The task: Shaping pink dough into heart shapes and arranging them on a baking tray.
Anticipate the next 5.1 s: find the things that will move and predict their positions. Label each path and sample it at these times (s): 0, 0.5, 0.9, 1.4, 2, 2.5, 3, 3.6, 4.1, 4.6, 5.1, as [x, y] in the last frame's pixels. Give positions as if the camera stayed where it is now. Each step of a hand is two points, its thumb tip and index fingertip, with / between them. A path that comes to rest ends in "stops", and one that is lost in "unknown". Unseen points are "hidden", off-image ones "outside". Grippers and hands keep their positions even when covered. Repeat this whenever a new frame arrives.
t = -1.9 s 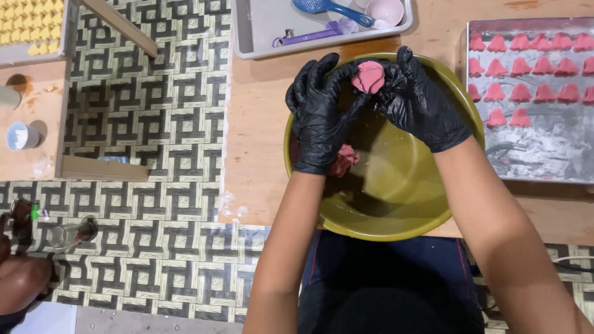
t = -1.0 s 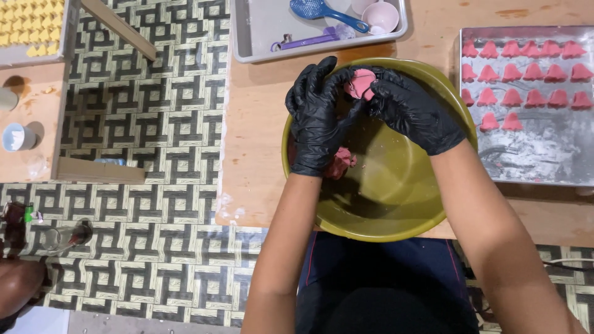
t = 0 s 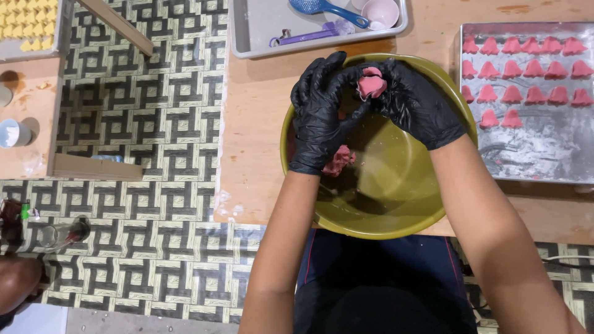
small metal cookie cutter: [369, 87] [353, 75] [352, 76] [356, 77] [355, 78] [356, 78] [359, 80] [360, 80] [360, 75] stops
pink dough piece: [371, 84] [353, 73] [352, 73] [356, 75] [355, 75] [356, 75] [359, 79] [360, 79] [360, 73] stops
left hand: [364, 100]/[358, 70] [352, 90]/[334, 62] [352, 91]/[332, 63] [354, 88]/[337, 63] [353, 90]/[339, 65] [355, 94]/[338, 64] [355, 96]/[344, 66] [359, 98]/[343, 69] [352, 91]/[344, 71] [351, 89]/[337, 73] [352, 90]/[340, 80]
right hand: [393, 68]/[372, 65] [347, 129]/[340, 117] [354, 123]/[344, 108] [376, 71]/[369, 60] [374, 71]/[367, 61] [374, 75]/[357, 66] [361, 80]/[348, 74] [362, 79]/[349, 71] [365, 77]/[353, 63] stops

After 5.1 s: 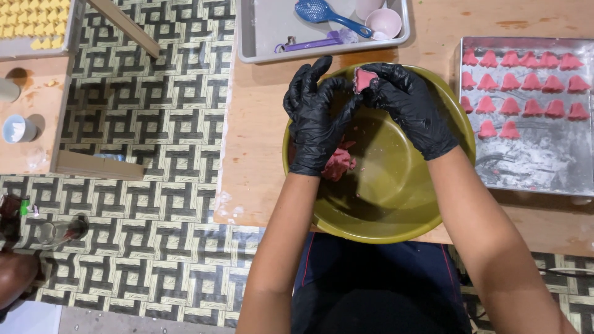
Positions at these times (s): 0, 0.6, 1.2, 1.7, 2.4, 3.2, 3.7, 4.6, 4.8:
small metal cookie cutter: [365, 80] [363, 89] [368, 96] [368, 95] [369, 96] [367, 98] [363, 96] [344, 80] [345, 81]
pink dough piece: [365, 79] [362, 88] [364, 96] [365, 97] [365, 98] [361, 99] [356, 97] [377, 80] [380, 84]
left hand: [356, 96]/[345, 86] [362, 101]/[352, 72] [366, 105]/[356, 78] [366, 107]/[355, 72] [364, 103]/[356, 78] [368, 106]/[363, 79] [366, 109]/[358, 77] [350, 88]/[330, 65] [348, 89]/[330, 66]
right hand: [372, 81]/[361, 68] [370, 84]/[356, 73] [366, 91]/[354, 86] [369, 90]/[359, 86] [369, 92]/[358, 91] [366, 94]/[359, 96] [370, 93]/[357, 88] [379, 79]/[368, 72] [387, 76]/[379, 77]

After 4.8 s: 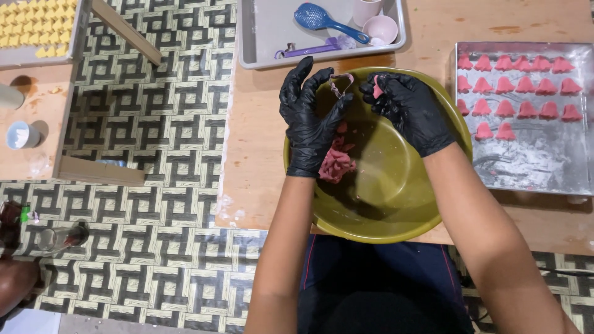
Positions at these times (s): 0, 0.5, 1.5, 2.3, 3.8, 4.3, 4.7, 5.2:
pink dough piece: [377, 88] [380, 90] [372, 88] [362, 104] [545, 136] [533, 135] [532, 134] [527, 133]
left hand: [346, 93]/[328, 71] [347, 94]/[329, 73] [350, 93]/[327, 69] [347, 93]/[327, 74] [351, 99]/[340, 79] stops
right hand: [384, 81]/[375, 82] [387, 79]/[379, 85] [365, 90]/[361, 78] [363, 104]/[361, 92] [551, 132]/[552, 119] [535, 133]/[537, 124] [535, 131]/[534, 121] [578, 111]/[584, 95]

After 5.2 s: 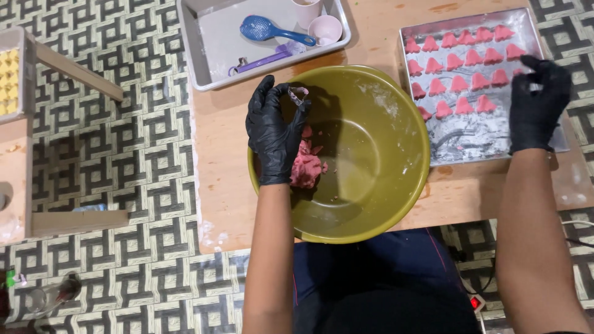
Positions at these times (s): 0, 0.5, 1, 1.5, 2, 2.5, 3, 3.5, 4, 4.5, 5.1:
small metal cookie cutter: [298, 95] [282, 89] [279, 93] [274, 90] [275, 91] stops
pink dough piece: hidden hidden hidden [302, 108] [325, 79] [331, 79] [331, 74] [335, 72] [336, 74] [331, 80] [331, 81]
left hand: [304, 102]/[290, 87] [290, 95]/[271, 83] [288, 98]/[267, 86] stops
right hand: [523, 75]/[525, 60] [302, 119]/[290, 100] [306, 139]/[310, 134] [296, 110]/[282, 103] [323, 80]/[319, 65] [335, 72]/[330, 66] [328, 75]/[326, 63] [328, 79]/[329, 62] [332, 73]/[331, 66] [330, 69]/[327, 71] [324, 79]/[323, 77]

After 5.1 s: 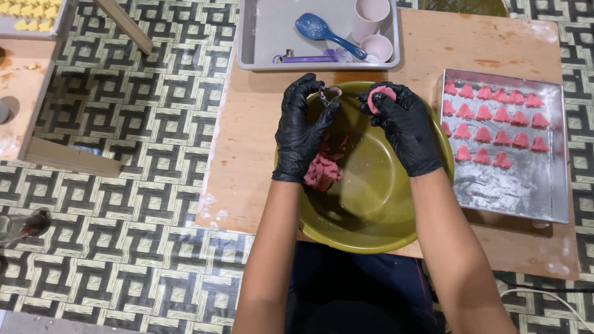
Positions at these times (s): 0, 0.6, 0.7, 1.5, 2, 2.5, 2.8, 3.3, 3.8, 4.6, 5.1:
small metal cookie cutter: [329, 95] [330, 95] [330, 95] [331, 95] [331, 95] [331, 96] [331, 96] [331, 95] [332, 96] [358, 113] [354, 111]
pink dough piece: [381, 97] [384, 93] [384, 90] [381, 88] [381, 93] [381, 94] [385, 96] [386, 95] [379, 96] [357, 109] [353, 109]
left hand: [337, 100]/[319, 84] [338, 99]/[320, 84] [337, 99]/[319, 84] [338, 99]/[321, 85] [338, 99]/[321, 84] [338, 100]/[321, 84] [338, 100]/[321, 84] [338, 101]/[321, 85] [338, 99]/[321, 84] [366, 126]/[355, 96] [361, 121]/[348, 90]
right hand: [376, 93]/[375, 92] [379, 91]/[377, 88] [379, 92]/[380, 83] [388, 88]/[386, 76] [398, 91]/[390, 80] [392, 88]/[387, 84] [396, 85]/[390, 86] [381, 91]/[379, 88] [369, 96]/[372, 88] [382, 95]/[364, 99] [382, 87]/[349, 96]

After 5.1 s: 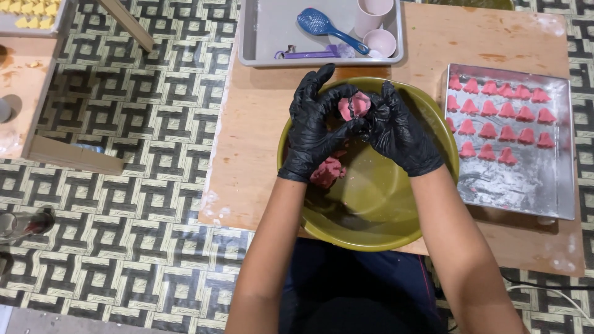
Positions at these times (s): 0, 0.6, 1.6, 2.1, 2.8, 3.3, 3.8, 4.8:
small metal cookie cutter: [356, 108] [359, 103] [354, 103] [355, 103] [357, 99] [363, 103] [362, 107] [336, 86]
pink dough piece: [355, 106] [358, 102] [353, 101] [354, 101] [356, 97] [362, 101] [360, 105] [336, 85]
left hand: [363, 117]/[350, 86] [360, 111]/[348, 82] [354, 109]/[346, 90] [354, 109]/[346, 90] [354, 110]/[349, 85] [355, 115]/[351, 87] [356, 115]/[352, 88] [337, 95]/[321, 73]
right hand: [385, 83]/[351, 92] [389, 83]/[352, 89] [387, 85]/[353, 89] [388, 82]/[353, 87] [388, 81]/[353, 82] [386, 95]/[364, 89] [376, 98]/[362, 89] [347, 118]/[338, 115]

